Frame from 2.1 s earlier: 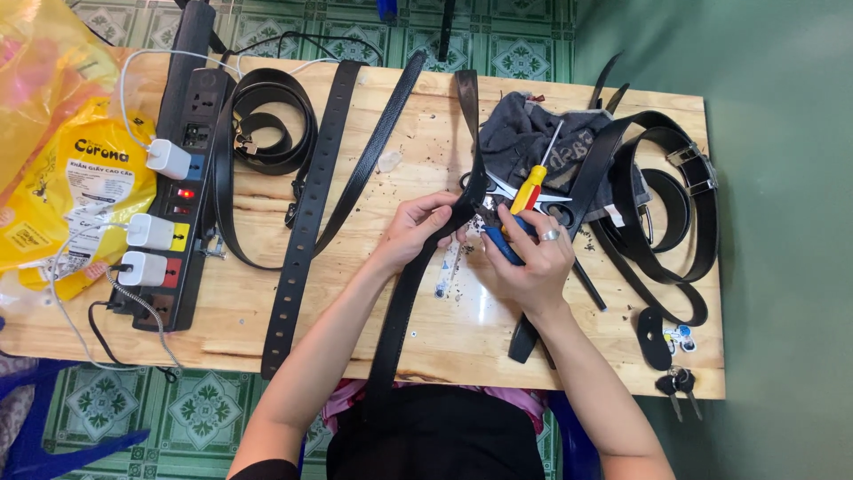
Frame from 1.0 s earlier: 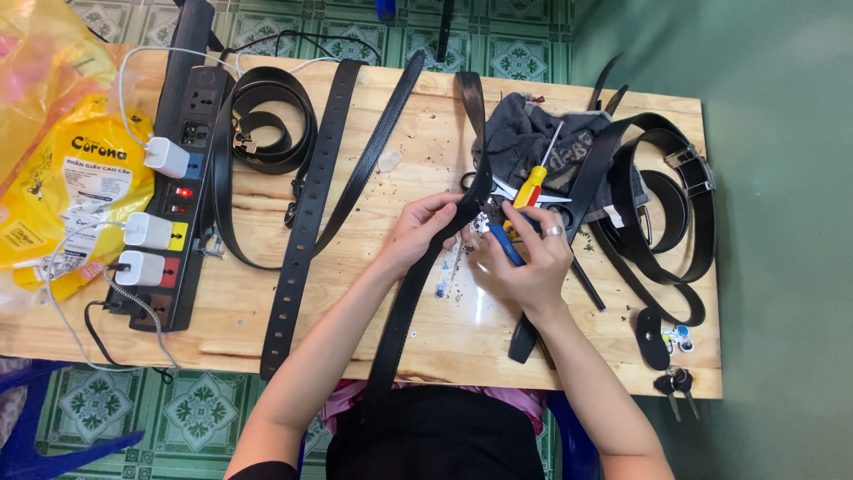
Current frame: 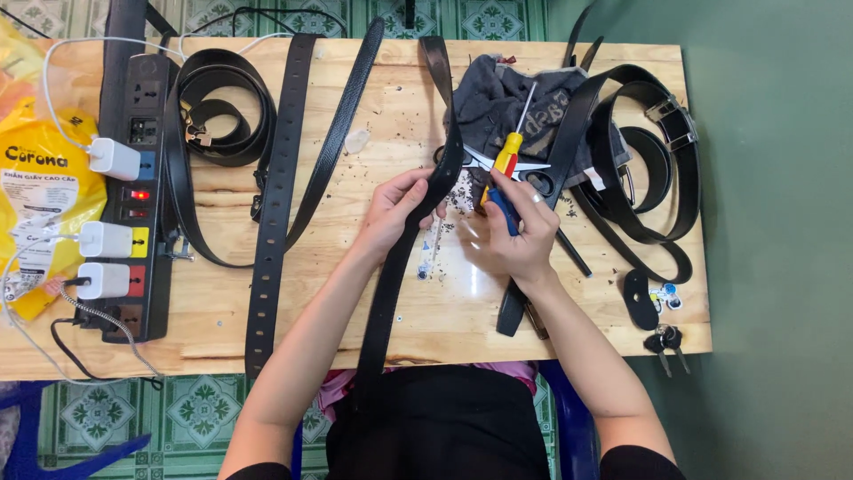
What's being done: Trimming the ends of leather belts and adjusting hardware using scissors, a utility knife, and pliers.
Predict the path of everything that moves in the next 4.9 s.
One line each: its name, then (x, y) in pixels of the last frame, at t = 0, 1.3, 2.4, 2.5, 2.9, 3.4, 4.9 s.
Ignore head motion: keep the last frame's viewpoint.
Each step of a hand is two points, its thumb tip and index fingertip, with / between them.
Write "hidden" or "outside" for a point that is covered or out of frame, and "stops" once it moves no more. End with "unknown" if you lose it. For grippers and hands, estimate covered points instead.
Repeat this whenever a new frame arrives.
blue-handled pliers: (501, 207) (489, 208) (479, 208) (479, 209) (474, 210) (482, 211) (478, 188)
right hand: (488, 200)/(490, 172) (479, 207)/(486, 176) (462, 204)/(476, 173) (461, 204)/(476, 173) (461, 210)/(473, 182) (470, 208)/(479, 176) (464, 189)/(474, 156)

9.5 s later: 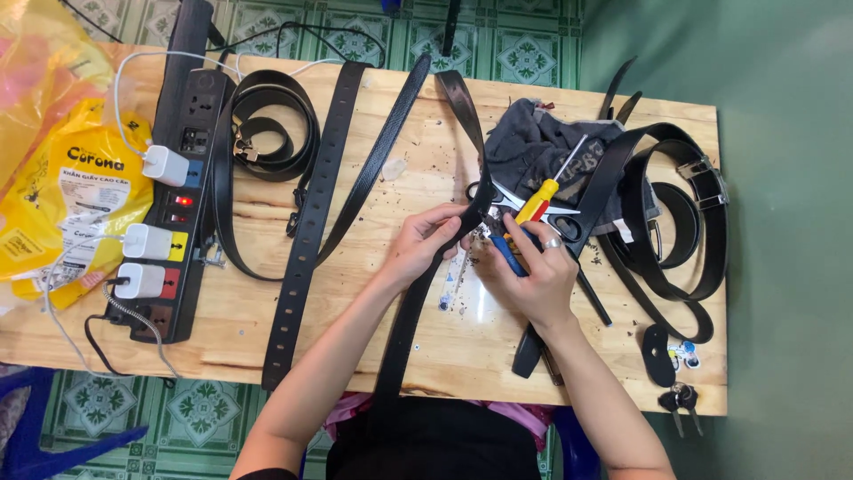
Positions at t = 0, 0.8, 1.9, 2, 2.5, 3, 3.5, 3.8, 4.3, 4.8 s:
left hand: (459, 220)/(474, 209) (459, 219)/(471, 209) (456, 218)/(472, 210) (454, 215)/(472, 208) (458, 217)/(475, 208) (458, 219)/(474, 212) (454, 218)/(468, 209) (450, 212)/(468, 203) (463, 238)/(449, 177) (464, 228)/(432, 169)
right hand: (492, 248)/(506, 220) (488, 247)/(506, 217) (501, 244)/(492, 222) (512, 244)/(493, 228) (494, 247)/(505, 214) (491, 250)/(501, 221) (499, 251)/(506, 217) (503, 246)/(516, 211) (483, 250)/(494, 224) (482, 248)/(487, 234)

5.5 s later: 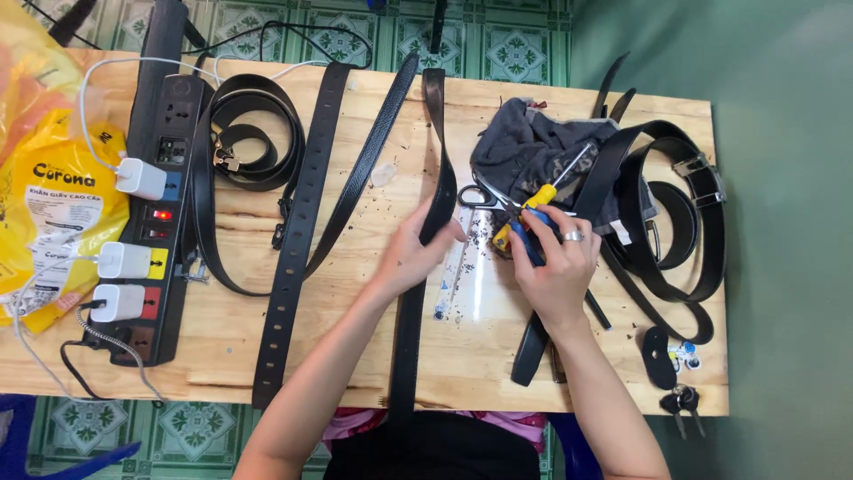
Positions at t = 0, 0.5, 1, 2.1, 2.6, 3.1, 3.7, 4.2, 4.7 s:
black leather belt strap: (420, 260) (421, 262) (415, 282) (458, 260) (466, 258) (465, 260) (467, 259) (471, 253) (449, 251)
blue-handled pliers: (528, 229) (544, 223) (550, 225) (572, 232) stops
left hand: (455, 226)/(463, 204) (455, 228)/(463, 218) (442, 218)/(452, 237) (481, 251)/(477, 224) (484, 245)/(470, 226) (479, 252)/(476, 224) (464, 232)/(436, 201) (439, 218)/(439, 204) (463, 244)/(469, 224)
right hand: (513, 228)/(524, 214) (533, 220)/(556, 200) (530, 237)/(561, 199) (509, 238)/(494, 228) (495, 250)/(489, 229) (472, 264)/(477, 255) (467, 277)/(480, 240) (478, 273)/(487, 225) (466, 319)/(456, 236)

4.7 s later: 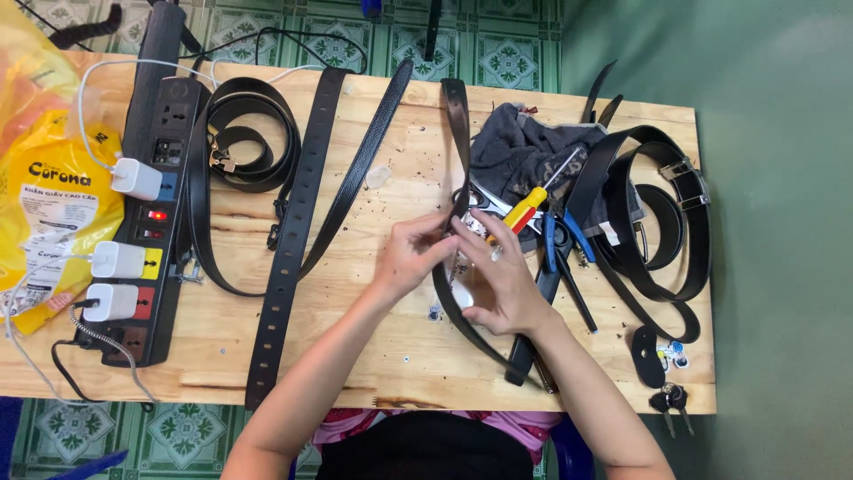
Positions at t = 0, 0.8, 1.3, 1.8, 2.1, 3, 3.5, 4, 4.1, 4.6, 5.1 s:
black leather belt strap: (444, 251) (451, 255) (488, 280) (459, 237) (461, 247) (450, 249) (445, 251) (421, 249) stops
left hand: (458, 244)/(463, 225) (459, 251)/(467, 208) (469, 320)/(499, 270) (456, 252)/(461, 197) (463, 259)/(471, 202) (455, 245)/(459, 198) (452, 232)/(455, 194) (426, 220)/(436, 189) stops
right hand: (461, 317)/(451, 236) (476, 265)/(472, 233) (518, 169)/(519, 153) (473, 90)/(487, 9) (478, 119)/(497, 86) (499, 222)/(486, 223) (497, 224)/(483, 224) (457, 260)/(442, 261) (457, 262)/(442, 264) (451, 269)/(445, 267) (450, 310)/(440, 293)

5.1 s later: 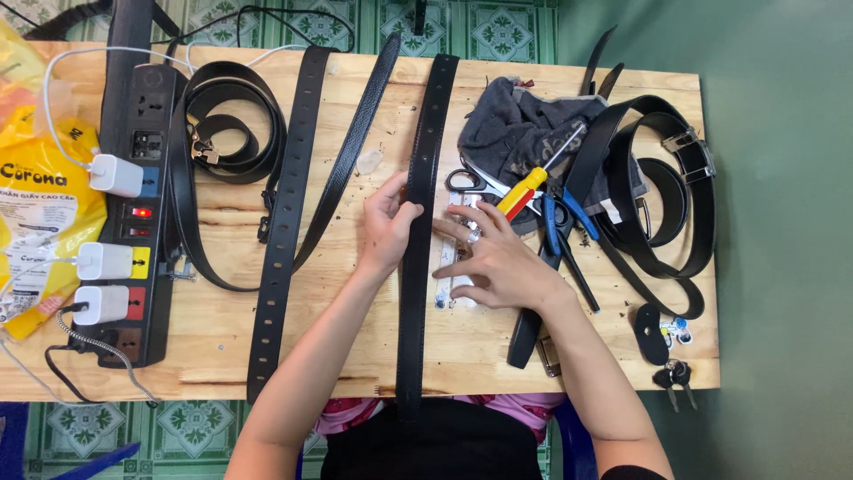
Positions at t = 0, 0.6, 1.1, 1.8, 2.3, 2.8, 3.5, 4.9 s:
small clear plastic ruler: (448, 256) (452, 258) (462, 251) (470, 249) (471, 232) (533, 195) (512, 189) hidden
left hand: (419, 206)/(429, 171) (421, 205)/(431, 170) (419, 205)/(429, 174) (420, 205)/(427, 172) (418, 204)/(427, 173) (430, 200)/(428, 162) (439, 193)/(428, 160) (447, 206)/(437, 175)
right hand: (449, 295)/(438, 278) (446, 299)/(442, 285) (441, 314)/(438, 295) (440, 312)/(446, 293) (448, 289)/(439, 282) (581, 205)/(600, 208) (558, 189)/(580, 177) (520, 234)/(513, 238)

